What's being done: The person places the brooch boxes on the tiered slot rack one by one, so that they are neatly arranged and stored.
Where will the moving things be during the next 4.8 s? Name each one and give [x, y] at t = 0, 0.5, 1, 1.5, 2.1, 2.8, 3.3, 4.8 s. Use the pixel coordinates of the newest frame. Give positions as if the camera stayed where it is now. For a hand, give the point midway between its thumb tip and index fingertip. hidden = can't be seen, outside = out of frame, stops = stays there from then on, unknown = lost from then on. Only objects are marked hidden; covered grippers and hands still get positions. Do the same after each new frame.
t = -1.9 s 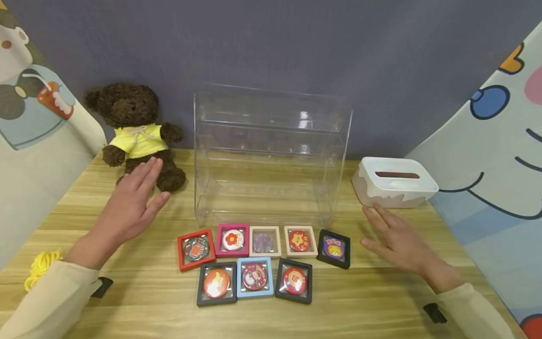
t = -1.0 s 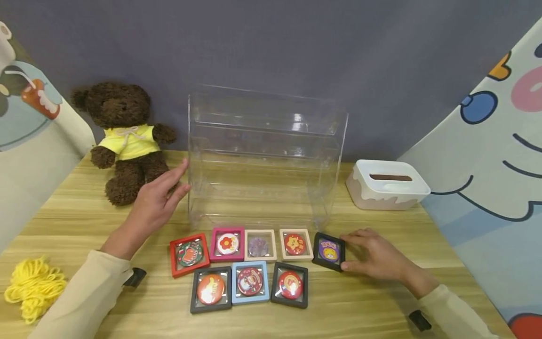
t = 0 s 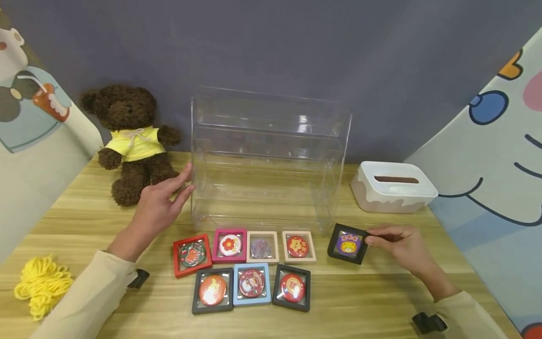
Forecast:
black box with purple brooch: [348, 244] [358, 215] [344, 180] [311, 153] [278, 136] [255, 145] [246, 148] [216, 146]
right hand: [372, 239] [386, 214] [372, 179] [339, 150] [301, 133] [272, 140] [263, 141] [234, 139]

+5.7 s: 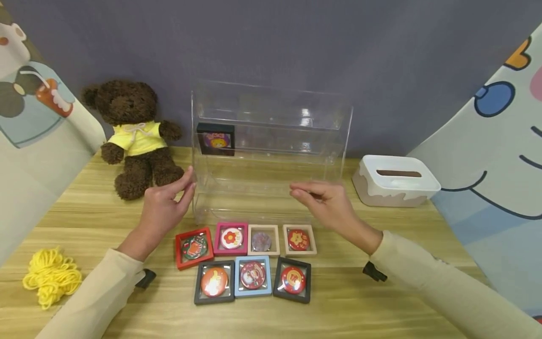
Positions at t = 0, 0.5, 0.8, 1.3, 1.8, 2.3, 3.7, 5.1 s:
beige box with red and yellow brooch: [299, 239] [299, 239] [299, 240] [302, 241] [305, 244] [306, 243] [309, 237] [311, 189]
right hand: [295, 192] [317, 235] [316, 242] [316, 240] [318, 241] [318, 243] [329, 233] [337, 187]

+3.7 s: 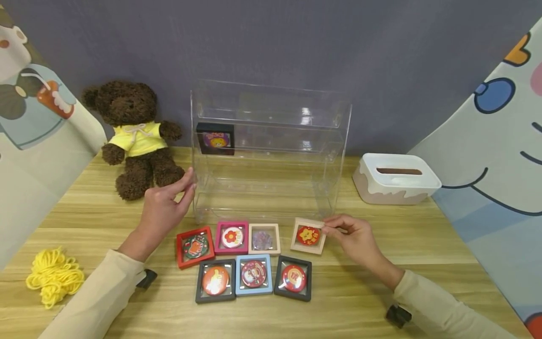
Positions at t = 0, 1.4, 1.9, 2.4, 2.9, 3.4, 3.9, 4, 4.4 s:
beige box with red and yellow brooch: [309, 235] [311, 187] [292, 172] [274, 150] [270, 129] [264, 131] [261, 132] [259, 133] [256, 140]
right hand: [329, 231] [337, 185] [317, 170] [298, 146] [295, 127] [286, 125] [281, 125] [278, 127] [273, 132]

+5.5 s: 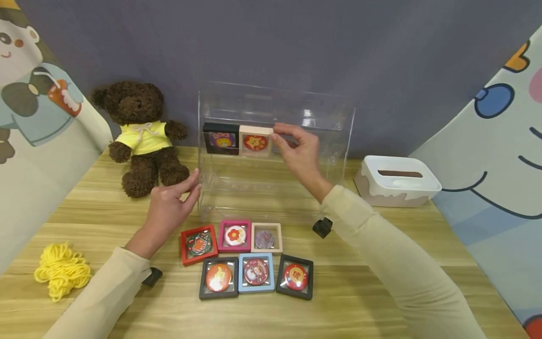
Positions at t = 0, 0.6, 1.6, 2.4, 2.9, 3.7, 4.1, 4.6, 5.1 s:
black box with red brooch: [295, 277] [295, 277] [295, 277] [296, 276] [299, 275] [302, 282] [310, 284] [325, 268] [334, 239]
right hand: [275, 134] [298, 190] [314, 265] [309, 279] [312, 278] [318, 276] [325, 275] [343, 258] [357, 232]

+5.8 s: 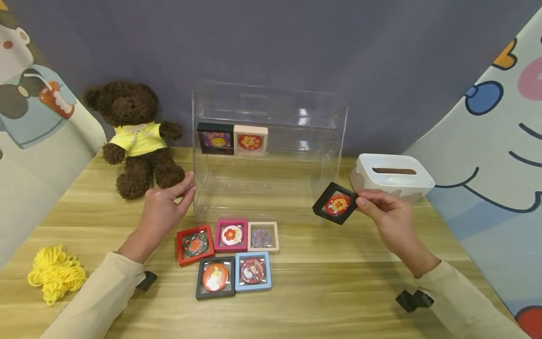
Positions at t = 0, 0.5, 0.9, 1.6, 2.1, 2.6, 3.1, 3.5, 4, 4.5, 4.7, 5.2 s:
black box with red brooch: [336, 203] [334, 188] [332, 175] [315, 145] [301, 131] [292, 131] [291, 137] [291, 143] [290, 144] stops
right hand: [362, 199] [362, 187] [360, 176] [341, 145] [325, 129] [316, 126] [312, 129] [309, 135] stops

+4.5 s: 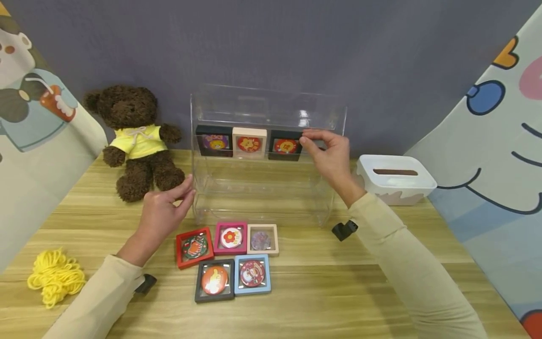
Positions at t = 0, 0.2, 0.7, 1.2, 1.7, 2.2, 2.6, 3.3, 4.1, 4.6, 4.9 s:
right hand: [304, 136] [305, 136] [304, 136] [304, 139] [310, 139] [305, 177] [295, 205] [281, 236] stops

